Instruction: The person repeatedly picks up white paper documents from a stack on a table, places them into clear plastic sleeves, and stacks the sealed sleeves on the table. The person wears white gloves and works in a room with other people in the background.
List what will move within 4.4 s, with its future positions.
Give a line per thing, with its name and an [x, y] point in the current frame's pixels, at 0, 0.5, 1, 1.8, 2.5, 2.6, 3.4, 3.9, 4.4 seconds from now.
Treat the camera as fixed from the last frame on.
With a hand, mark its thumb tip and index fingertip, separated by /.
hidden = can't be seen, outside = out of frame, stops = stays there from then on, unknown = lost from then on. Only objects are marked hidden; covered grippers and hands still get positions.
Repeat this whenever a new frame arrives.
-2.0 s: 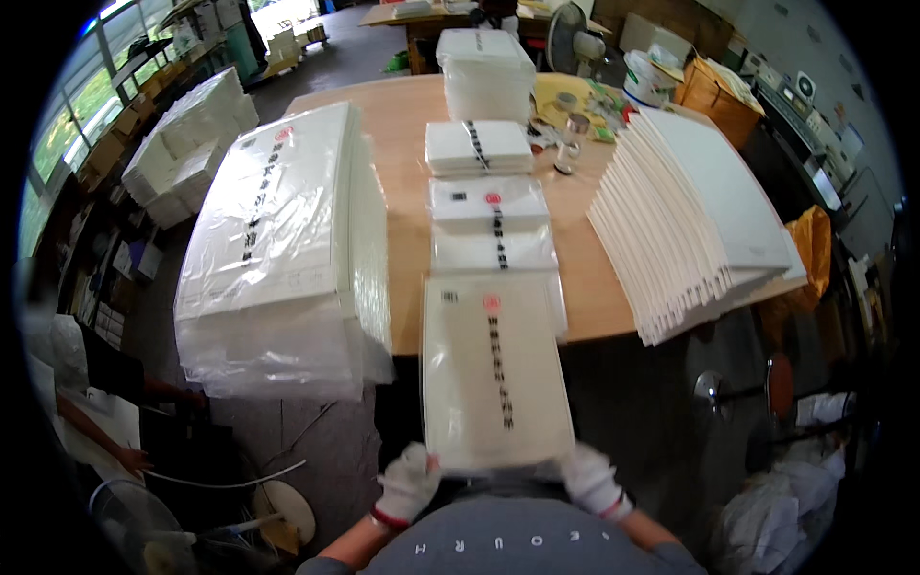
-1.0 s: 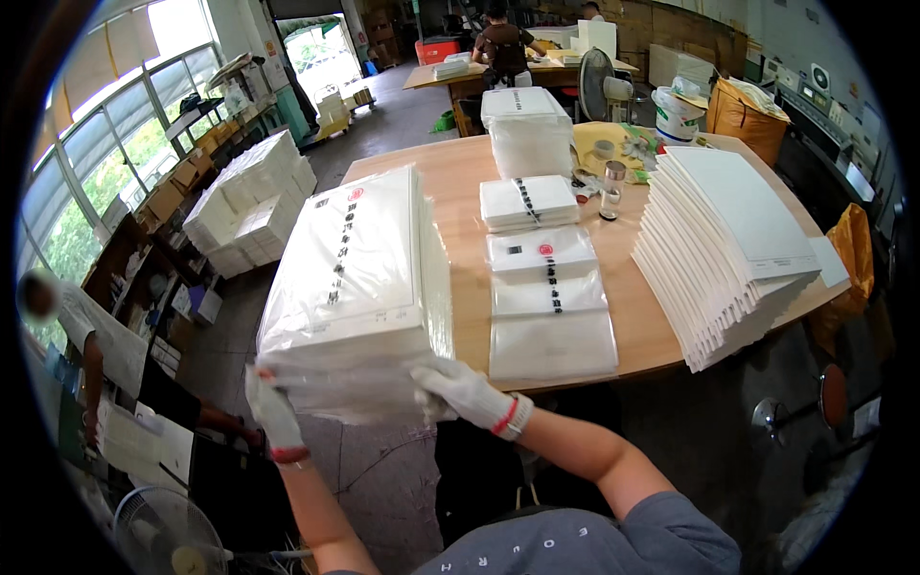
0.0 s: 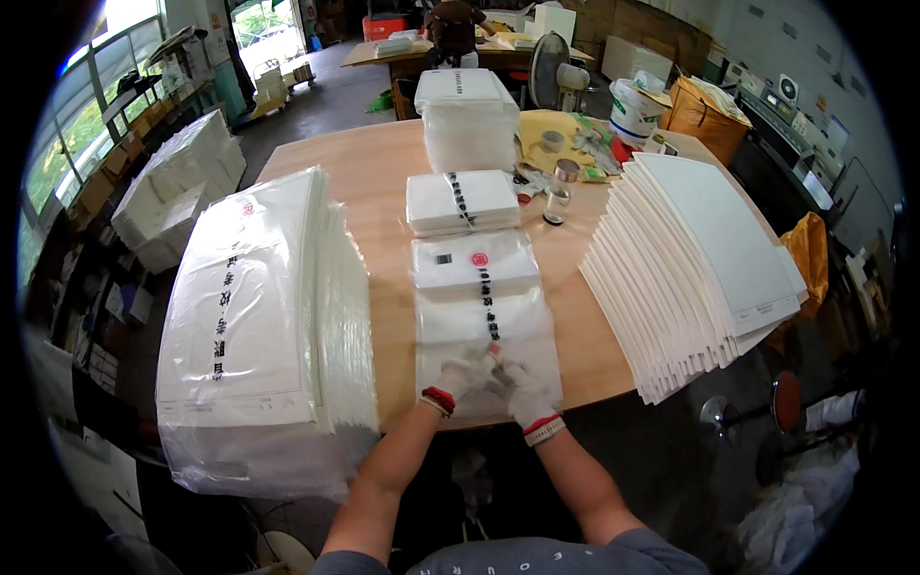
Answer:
clear printed plastic sleeve: [483, 319] [482, 329] [499, 365] [490, 374] [455, 350] [487, 362] [476, 386] [479, 453] [466, 422]
white paper document: [714, 237] [714, 237] [720, 238] [675, 370] [532, 403] [518, 380] [487, 444] [480, 444] [467, 409]
left hand: [495, 356]/[490, 351] [500, 325]/[500, 310] [506, 386]/[496, 354] [618, 467]/[627, 420] [516, 389]/[512, 364] [575, 440]/[589, 417] [422, 460]/[416, 453] [433, 554]/[425, 543] outside/[469, 569]
right hand: [511, 363]/[502, 362] [478, 366]/[483, 357] [733, 324]/[757, 278] [760, 398]/[745, 388] [571, 460]/[571, 444] [562, 444]/[567, 432] [547, 452]/[552, 439] [574, 518]/[568, 503] [523, 488]/[506, 474]

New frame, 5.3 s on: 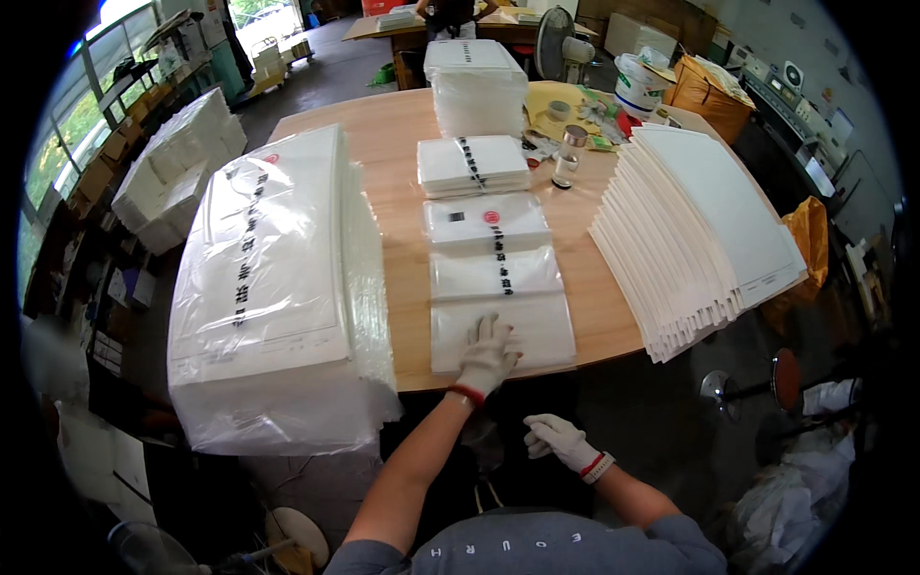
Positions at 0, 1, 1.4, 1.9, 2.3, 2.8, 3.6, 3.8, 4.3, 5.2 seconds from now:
clear printed plastic sleeve: [497, 280] [503, 283] [516, 292] [526, 317] [526, 317] [508, 309] [501, 301] [502, 303] [515, 411] [353, 301]
white paper document: [719, 204] [719, 204] [719, 204] [733, 203] [680, 337] [661, 341] [512, 374] [511, 386] [514, 410] [353, 282]
left hand: [508, 349]/[504, 340] [523, 266]/[520, 254] [513, 311]/[505, 273] [648, 374]/[651, 357] [625, 416]/[625, 375] [558, 346]/[552, 306] [509, 372]/[519, 353] [459, 358]/[452, 342] [454, 504]/[446, 502] [283, 517]/[310, 480]
right hand: [536, 426]/[526, 422] [495, 325]/[499, 317] [641, 361]/[643, 351] [760, 277]/[762, 259] [759, 366]/[747, 356] [641, 414]/[647, 411] [565, 343]/[578, 322] [569, 348]/[578, 320] [575, 502]/[588, 462] [489, 387]/[465, 355]

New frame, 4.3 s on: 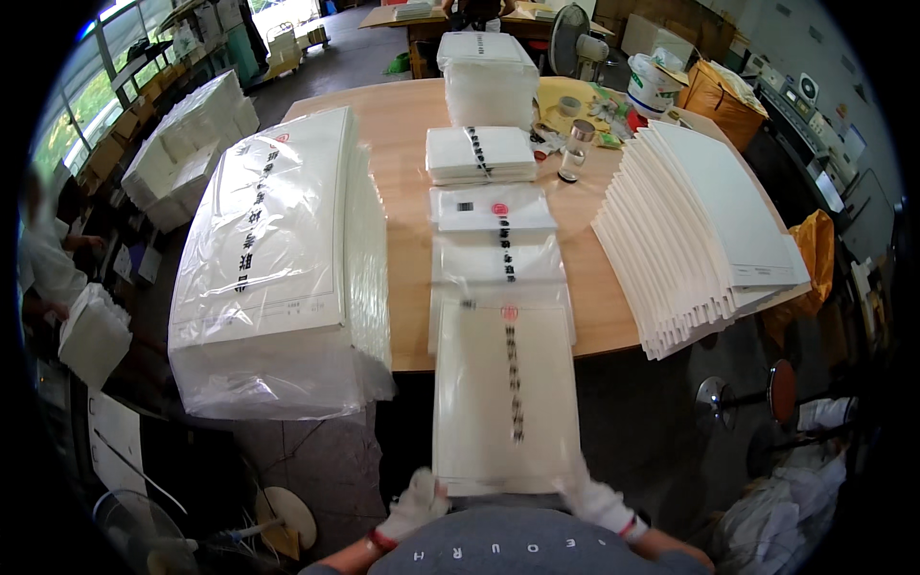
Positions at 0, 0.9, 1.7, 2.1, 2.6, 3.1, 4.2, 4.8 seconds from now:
clear printed plastic sleeve: [507, 395] [352, 273] [263, 220] stops
white paper document: [507, 395] [354, 257] [263, 220] stops
clear printed plastic sleeve: [497, 259] [497, 259] [500, 270] [504, 261] [505, 262] [511, 266] [503, 287] [494, 301]
white paper document: [726, 201] [726, 201] [726, 201] [726, 201] [726, 201] [726, 201] [666, 299] [555, 349]
left hand: [442, 486]/[434, 484] [266, 471]/[297, 439] [510, 328]/[505, 314] [514, 306]/[508, 304] [517, 253]/[518, 245] [510, 293]/[508, 257] [614, 414]/[612, 349] [545, 332]/[545, 315]
right hand: [562, 493]/[578, 454] [480, 363]/[459, 331] [543, 406]/[534, 403] [523, 329]/[512, 326] [508, 298]/[511, 279] [635, 353]/[635, 343] [736, 363]/[705, 353] [592, 411]/[590, 393]

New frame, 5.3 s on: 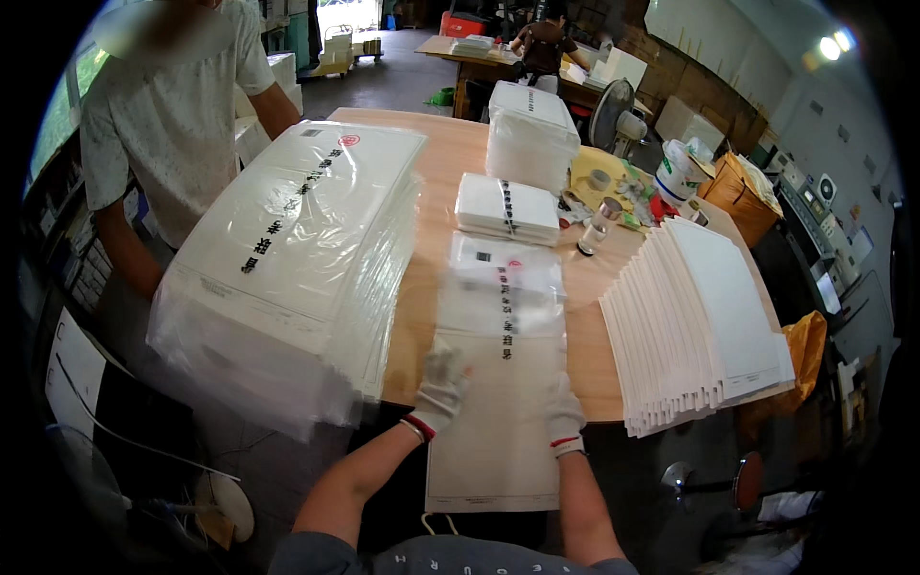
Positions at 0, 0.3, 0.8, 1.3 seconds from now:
clear printed plastic sleeve: [500, 338] [499, 343] [486, 448] [484, 460]
white paper document: [496, 421] [482, 434] [484, 447] [483, 447]
left hand: [461, 390]/[470, 375] [434, 406]/[429, 392] [410, 533]/[407, 521] [441, 527]/[443, 527]
right hand: [547, 396]/[566, 374] [543, 429]/[560, 400] [518, 557]/[529, 530] [572, 518]/[560, 511]

